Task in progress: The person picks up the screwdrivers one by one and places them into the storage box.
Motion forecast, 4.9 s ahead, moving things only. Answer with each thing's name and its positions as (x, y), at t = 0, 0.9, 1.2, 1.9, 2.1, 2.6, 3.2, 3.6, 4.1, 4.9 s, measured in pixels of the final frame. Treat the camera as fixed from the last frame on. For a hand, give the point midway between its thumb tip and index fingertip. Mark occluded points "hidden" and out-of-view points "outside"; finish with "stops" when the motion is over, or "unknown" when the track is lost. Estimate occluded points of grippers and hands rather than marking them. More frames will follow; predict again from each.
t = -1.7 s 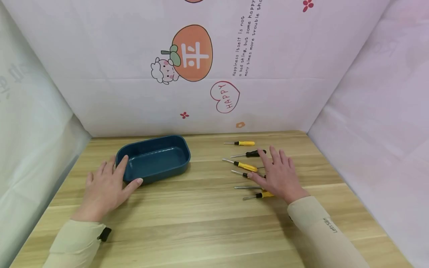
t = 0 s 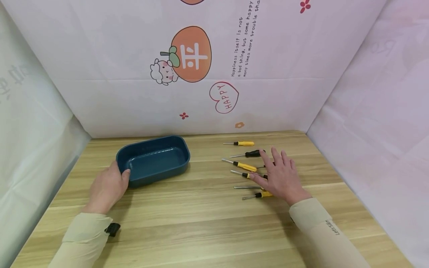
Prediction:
dark teal storage box: (153, 160) (155, 162) (156, 163) (160, 165) (161, 166) (166, 168) (171, 170) (175, 171) (179, 173) (186, 175)
left hand: (126, 168) (124, 169) (125, 170) (128, 172) (129, 172) (134, 173) (140, 174) (144, 174) (148, 174) (155, 176)

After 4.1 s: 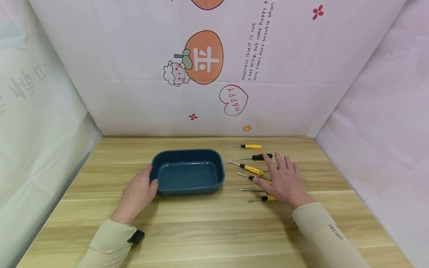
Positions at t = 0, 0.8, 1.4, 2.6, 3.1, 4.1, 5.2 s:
dark teal storage box: (188, 173) (194, 175) (198, 175) stops
left hand: (157, 172) (164, 174) (167, 174) stops

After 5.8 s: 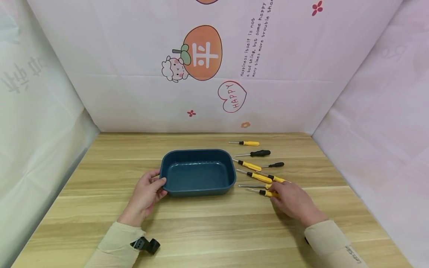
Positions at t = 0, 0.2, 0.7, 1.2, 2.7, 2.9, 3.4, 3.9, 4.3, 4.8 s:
yellow screwdriver with black collar: (265, 193) (266, 193) (266, 194) (266, 188) (246, 168) (242, 165) (231, 163) (219, 160) (211, 160) (203, 160)
right hand: (275, 196) (275, 196) (276, 197) (276, 191) (255, 173) (251, 170) (240, 166) (228, 163) (220, 162) (212, 162)

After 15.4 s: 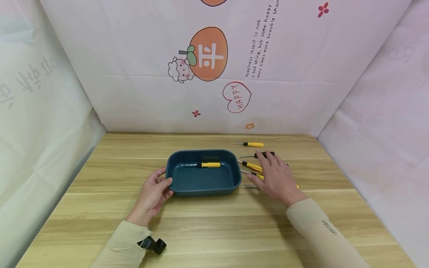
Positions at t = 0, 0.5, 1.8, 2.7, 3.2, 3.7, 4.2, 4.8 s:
screwdriver with all-yellow handle: (255, 188) (255, 188) (255, 188) (270, 190) (270, 190) (271, 191) (272, 193) (273, 194)
right hand: (256, 163) (261, 166) (274, 176) (278, 189) (280, 191) stops

